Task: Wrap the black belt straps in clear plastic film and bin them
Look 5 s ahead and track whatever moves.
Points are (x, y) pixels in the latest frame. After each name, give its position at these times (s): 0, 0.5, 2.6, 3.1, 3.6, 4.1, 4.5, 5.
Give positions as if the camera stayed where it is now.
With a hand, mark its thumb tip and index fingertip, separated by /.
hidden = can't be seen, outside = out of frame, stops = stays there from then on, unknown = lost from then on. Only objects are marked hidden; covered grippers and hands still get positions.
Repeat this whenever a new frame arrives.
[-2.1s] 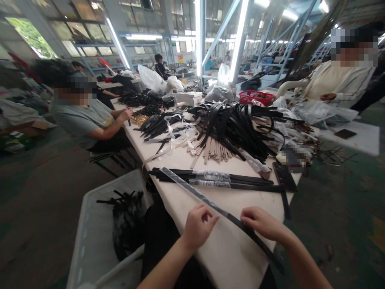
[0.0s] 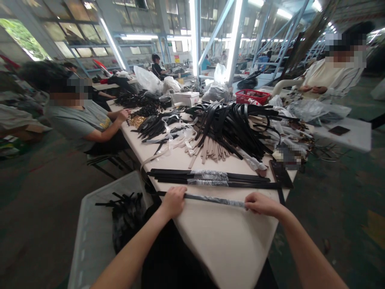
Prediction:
black belt strap: (220, 201) (220, 205) (214, 189) stops
clear plastic film sleeve: (214, 200) (220, 205) (217, 189) stops
black belt strap: hidden hidden (245, 186) (264, 232) (268, 260) (266, 261) stops
clear plastic film sleeve: hidden hidden (196, 157) (197, 183) (191, 183) stops
left hand: (184, 199)/(189, 194) (163, 197)/(167, 190) (202, 167)/(201, 169) (210, 195)/(212, 201) (208, 194)/(208, 199) (209, 195)/(207, 198) (208, 196)/(207, 201) (211, 197)/(211, 202)
right hand: (245, 206)/(248, 211) (186, 202)/(185, 201) (238, 190)/(234, 194) (214, 200)/(215, 211) (222, 207)/(216, 215) (218, 208)/(213, 215) (219, 208)/(214, 215) (216, 210)/(213, 219)

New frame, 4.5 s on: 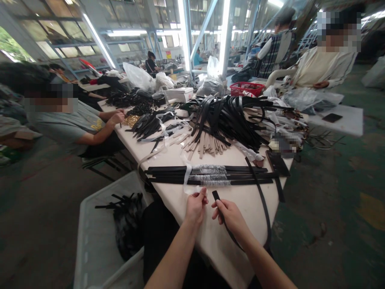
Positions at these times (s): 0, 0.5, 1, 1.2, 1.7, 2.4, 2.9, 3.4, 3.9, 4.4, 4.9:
black belt strap: (265, 247) (265, 249) (260, 230) (256, 222) (248, 209) (228, 206) (227, 204) (217, 201) (214, 199) stops
clear plastic film sleeve: (188, 181) (188, 180) (187, 180) (182, 179) (184, 174) (174, 192) (157, 202) (180, 196) (183, 198) (183, 198) (187, 198)
left hand: (206, 189)/(205, 195) (209, 190)/(209, 195) (205, 194)/(203, 197) (205, 193)/(202, 198) (202, 201)/(203, 190) (213, 200)/(209, 203) (212, 198)/(209, 201) (212, 198)/(210, 200) (211, 201)/(211, 199) (222, 201)/(222, 200) (220, 199)/(221, 199)
right hand: (217, 201)/(212, 208) (214, 202)/(212, 211) (217, 211)/(217, 218) (217, 206)/(218, 212) (234, 206)/(235, 213) (224, 206)/(225, 214) (224, 205)/(227, 212) (227, 202)/(234, 211) (232, 203)/(237, 208) (230, 202)/(233, 207) (233, 199)/(238, 204)

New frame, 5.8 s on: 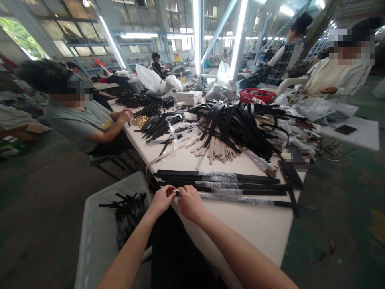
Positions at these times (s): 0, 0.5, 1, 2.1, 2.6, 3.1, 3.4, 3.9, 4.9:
black belt strap: (229, 200) (223, 197) (212, 187) (218, 191) stops
clear plastic film sleeve: (224, 199) (215, 196) (223, 186) (223, 192) stops
black belt strap: hidden hidden hidden (219, 137) (230, 152) (251, 180) (258, 202) (257, 210) (292, 208)
clear plastic film sleeve: hidden hidden hidden hidden (173, 141) (191, 158) (194, 172) (193, 177) (221, 193)
left hand: (176, 194)/(176, 191) (160, 194)/(155, 192) (149, 177)/(146, 175) (205, 195)/(208, 194) (172, 154)/(171, 152) (188, 166)/(188, 170) (191, 186)/(195, 187) (200, 197)/(195, 197) (186, 158)/(184, 156)
right hand: (180, 199)/(179, 192) (193, 192)/(192, 194) (260, 181)/(258, 183) (239, 148)/(237, 150) unknown

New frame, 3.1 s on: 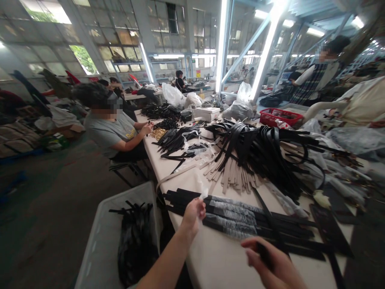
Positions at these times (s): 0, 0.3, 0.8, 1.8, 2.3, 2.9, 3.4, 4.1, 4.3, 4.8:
black belt strap: (283, 245) (292, 278) outside outside outside outside outside outside outside outside
clear plastic film sleeve: (206, 189) (208, 206) (207, 213) (240, 246) (220, 223) (215, 229) (219, 224) (219, 225) (223, 217) (207, 216)
left hand: (202, 198)/(201, 202) (203, 224)/(207, 226) (213, 244)/(207, 239) (201, 189)/(199, 185) (194, 172)/(191, 168) (252, 281)/(250, 281) (249, 268)/(248, 271) (245, 263)/(245, 269) (245, 265)/(244, 275) (241, 262)/(239, 270)
right hand: (238, 252)/(235, 245) (211, 252)/(212, 248) (218, 272)/(217, 262) outside outside (254, 277)/(252, 288) (260, 275)/(254, 284) (254, 276)/(249, 280) (254, 278)/(252, 274) outside

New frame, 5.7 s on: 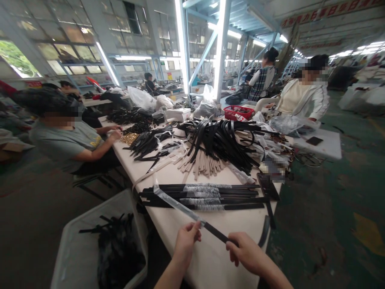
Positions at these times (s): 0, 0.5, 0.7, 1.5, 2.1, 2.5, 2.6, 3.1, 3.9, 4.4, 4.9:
black belt strap: (235, 243) (223, 233) (224, 235) (217, 222) (208, 222) (209, 209) (209, 209) (206, 208) (197, 204) (207, 203) (205, 205)
clear plastic film sleeve: (173, 202) (182, 203) (186, 206) (186, 207) (183, 212) (201, 209) (198, 208) (192, 210) (203, 204) (211, 203) (210, 205)
left hand: (204, 224)/(205, 233) (211, 226)/(212, 236) (215, 236)/(212, 237) (211, 217)/(212, 217) (220, 230)/(219, 226) (162, 205)/(167, 199) (162, 205)/(165, 199) (147, 226)/(149, 222) (133, 198)/(133, 198) (220, 204)/(219, 202) (199, 179)/(200, 178)
right hand: (224, 243)/(225, 251) (221, 236)/(221, 245) (224, 235)/(227, 243) (230, 230)/(230, 238) (222, 229)/(224, 238) (241, 209)/(242, 211) (236, 204)/(234, 201) (163, 225)/(161, 212) (226, 206)/(226, 203) (245, 202)/(242, 198) (231, 183)/(229, 181)

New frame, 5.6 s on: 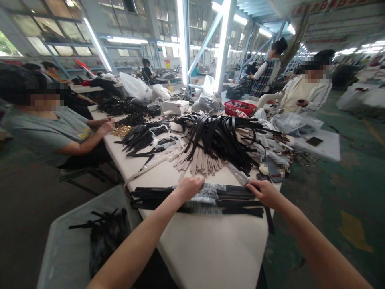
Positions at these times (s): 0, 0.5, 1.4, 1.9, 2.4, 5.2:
bundle of film-wrapped black straps: (202, 197) (200, 202) (200, 203) (200, 204) (197, 204) (87, 224)
left hand: (200, 187)/(200, 185) (182, 202)/(183, 189) (157, 200)/(160, 198) (157, 202)/(160, 199) (149, 199)/(151, 199) (130, 222)/(129, 217)
right hand: (249, 187)/(250, 193) (231, 200)/(230, 194) (166, 197)/(165, 197) (170, 198)/(169, 198) (165, 201)/(165, 201) (202, 138)/(212, 136)

